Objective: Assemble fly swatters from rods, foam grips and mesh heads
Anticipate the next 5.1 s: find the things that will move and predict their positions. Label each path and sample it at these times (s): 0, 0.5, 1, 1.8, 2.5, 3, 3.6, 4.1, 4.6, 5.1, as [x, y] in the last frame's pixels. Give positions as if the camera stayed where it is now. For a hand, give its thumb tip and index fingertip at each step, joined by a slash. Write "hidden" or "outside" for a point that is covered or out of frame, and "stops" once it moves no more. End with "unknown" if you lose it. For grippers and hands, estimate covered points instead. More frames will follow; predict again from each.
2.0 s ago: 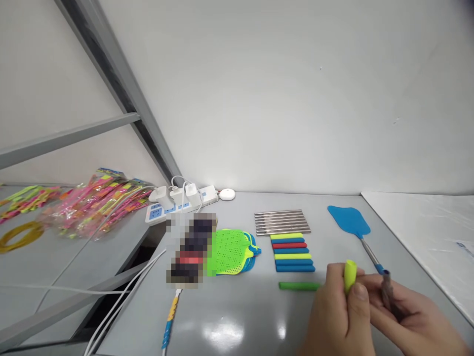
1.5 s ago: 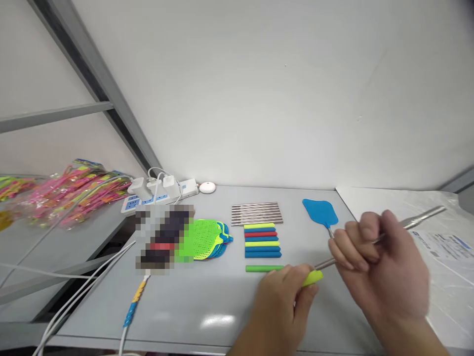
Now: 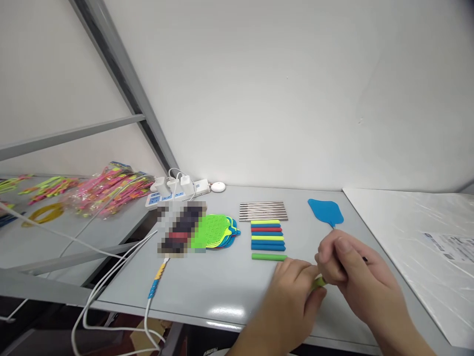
yellow foam grip: [317, 284] [312, 284] [307, 285] [194, 251] [205, 249] [205, 251] [266, 285] [275, 245] [281, 217] [290, 280]
telescopic metal rod: [345, 269] [343, 262] [337, 270] [202, 227] [217, 230] [218, 232] [281, 256] [316, 178] [286, 198] [307, 233]
yellow mesh swatter head: [221, 235] [221, 235] [221, 235] [221, 235] [227, 237] [300, 228] [344, 284] [410, 242] [329, 227] [354, 225]
left hand: [320, 294]/[329, 279] [318, 294]/[320, 283] [314, 287]/[318, 286] [206, 247]/[210, 252] [207, 247]/[214, 246] [209, 248]/[216, 245] [281, 274]/[283, 287] [307, 191]/[309, 197] [303, 213]/[294, 216] [310, 242]/[312, 261]
right hand: [336, 237]/[324, 263] [328, 237]/[327, 261] [321, 243]/[324, 268] [245, 236]/[237, 233] [250, 234]/[240, 234] [329, 239]/[326, 231] [345, 256]/[343, 240] [372, 205]/[356, 212] [313, 231]/[295, 231] [346, 222]/[343, 229]

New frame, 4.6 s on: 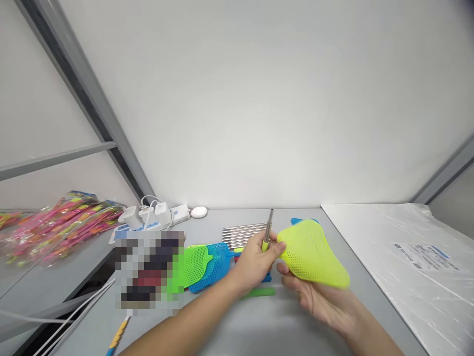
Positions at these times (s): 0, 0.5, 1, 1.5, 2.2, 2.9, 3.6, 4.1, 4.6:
yellow foam grip: [264, 247] [279, 324] [276, 334] [274, 335] [271, 330] [293, 337] [280, 347] [278, 342] hidden
telescopic metal rod: [268, 225] [292, 261] [309, 281] [307, 281] [306, 280] [313, 287] [305, 296] [303, 296] [296, 283]
yellow mesh swatter head: [313, 253] [335, 249] [341, 245] [342, 244] [341, 245] [344, 246] [333, 250] [330, 250] [325, 254]
left hand: [285, 242]/[277, 244] [295, 273]/[300, 295] [308, 289]/[313, 316] [305, 290]/[313, 317] [306, 289]/[313, 315] [321, 290]/[323, 327] [311, 288]/[318, 319] [309, 284]/[314, 314] [302, 284]/[293, 307]
right hand: [297, 260]/[279, 262] [326, 247]/[326, 254] [337, 242]/[334, 247] [335, 242]/[331, 246] [333, 243]/[331, 247] [334, 246]/[335, 251] [326, 250]/[324, 250] [324, 251]/[320, 250] [313, 256]/[314, 265]

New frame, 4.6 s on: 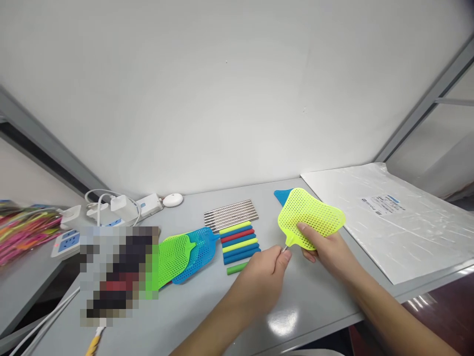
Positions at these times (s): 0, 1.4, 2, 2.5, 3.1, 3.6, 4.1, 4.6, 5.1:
yellow foam grip: hidden hidden hidden [180, 338] outside outside outside hidden hidden
telescopic metal rod: [284, 251] [284, 248] [312, 231] [312, 256] [311, 307] [324, 326] outside outside [424, 349]
yellow mesh swatter head: [309, 219] [324, 210] [424, 173] outside [442, 275] outside hidden hidden hidden
left hand: [290, 251]/[283, 274] [283, 255]/[283, 275] [273, 260]/[266, 279] [286, 349]/[285, 343] [288, 302]/[283, 342] [239, 338]/outside outside outside outside
right hand: [298, 222]/[299, 231] [286, 243]/[282, 250] [358, 202]/[346, 208] [341, 233]/[317, 250] [323, 291]/[307, 305] [403, 295]/[375, 300] [347, 352]/[316, 349] [434, 325]/[405, 344] outside

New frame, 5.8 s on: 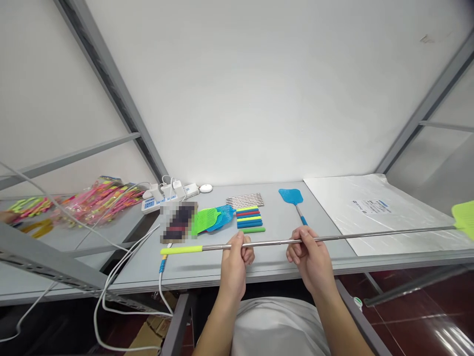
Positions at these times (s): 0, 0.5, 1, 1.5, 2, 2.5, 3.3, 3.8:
yellow foam grip: [181, 250] [164, 254] [162, 250] [175, 254] [202, 258] [195, 251] [174, 252] [174, 255]
telescopic metal rod: [326, 237] [288, 238] [278, 230] [291, 230] [296, 235] [300, 233] [277, 229] [279, 231]
yellow mesh swatter head: [466, 219] [398, 223] [385, 211] [395, 208] [382, 212] [407, 213] [382, 207] [384, 207]
left hand: [243, 231]/[243, 254] [224, 232]/[227, 254] [178, 236]/[194, 249] [163, 244]/[179, 250] [196, 244]/[211, 252] [183, 238]/[198, 248] [155, 244]/[175, 249] [175, 240]/[181, 252]
right hand: [302, 229]/[297, 239] [294, 228]/[290, 235] [306, 221]/[297, 224] [310, 221]/[304, 227] [287, 233]/[281, 237] [292, 233]/[288, 232] [317, 220]/[311, 220] [315, 221]/[312, 222]

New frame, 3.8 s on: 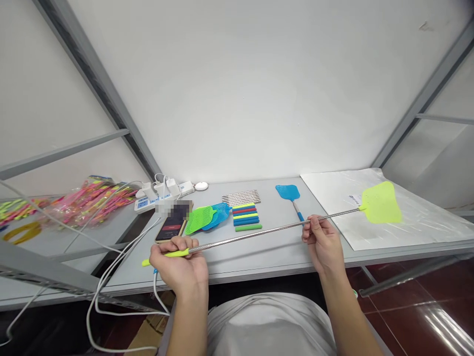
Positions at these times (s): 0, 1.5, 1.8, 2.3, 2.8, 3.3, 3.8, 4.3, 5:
yellow foam grip: [166, 257] [182, 253] [193, 255] [194, 250] [182, 255] [216, 251] [245, 236] [271, 230] [294, 224]
telescopic metal rod: [274, 229] [268, 236] [254, 242] [252, 237] [245, 241] [250, 245] [272, 229] [285, 222] [286, 203]
yellow mesh swatter head: [381, 203] [361, 216] [322, 226] [318, 221] [316, 226] [296, 238] [309, 220] [301, 196] [278, 186]
assembled blue fly swatter: [295, 206] [295, 206] [295, 206] [295, 206] [295, 206] [295, 206] [295, 206] [295, 206] [295, 188]
left hand: [166, 241]/[173, 253] [180, 237]/[191, 250] [189, 237]/[201, 249] [190, 234]/[202, 246] [181, 236]/[196, 250] [217, 233]/[230, 246] [232, 228]/[239, 233] [283, 231]/[278, 246] [288, 204]/[287, 213]
right hand: [311, 218]/[308, 219] [336, 218]/[325, 212] [299, 227]/[288, 223] [314, 222]/[307, 215] [306, 226]/[304, 225] [279, 239]/[272, 243] [301, 221]/[300, 221] [299, 219]/[300, 214] [301, 222]/[301, 218]

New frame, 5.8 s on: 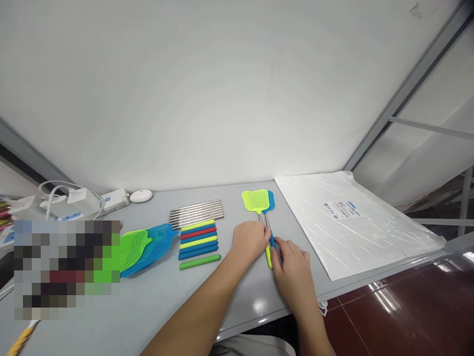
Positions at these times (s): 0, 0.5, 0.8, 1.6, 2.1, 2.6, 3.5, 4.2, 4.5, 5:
yellow foam grip: [268, 255] [271, 251] [272, 251] [271, 249] [270, 252] [262, 249] [247, 244] stops
telescopic metal rod: hidden hidden hidden hidden hidden hidden [193, 209] [216, 258] [221, 257] [250, 280]
blue foam grip: [199, 252] [199, 252] [199, 252] [199, 252] [199, 252] [199, 252] [199, 252] [199, 252] [200, 258] [219, 270]
green foam grip: [200, 261] [200, 261] [200, 261] [200, 261] [200, 261] [204, 267] [211, 270] [209, 281] [210, 280] [206, 256]
left hand: [265, 229]/[262, 239] [268, 226]/[265, 228] [268, 228]/[268, 224] [280, 269]/[278, 250] [284, 274]/[277, 249] [200, 287]/[199, 285] [192, 277]/[190, 281] [191, 291]/[195, 289] [190, 288]/[193, 289] [187, 264]/[190, 262]
right hand: [276, 249]/[272, 242] [278, 248]/[275, 241] [281, 246]/[276, 241] [278, 247]/[275, 242] [277, 248]/[277, 242] [233, 256]/[231, 255] [192, 207]/[195, 210] [214, 258]/[215, 260] [219, 255]/[218, 254] [242, 283]/[233, 274]

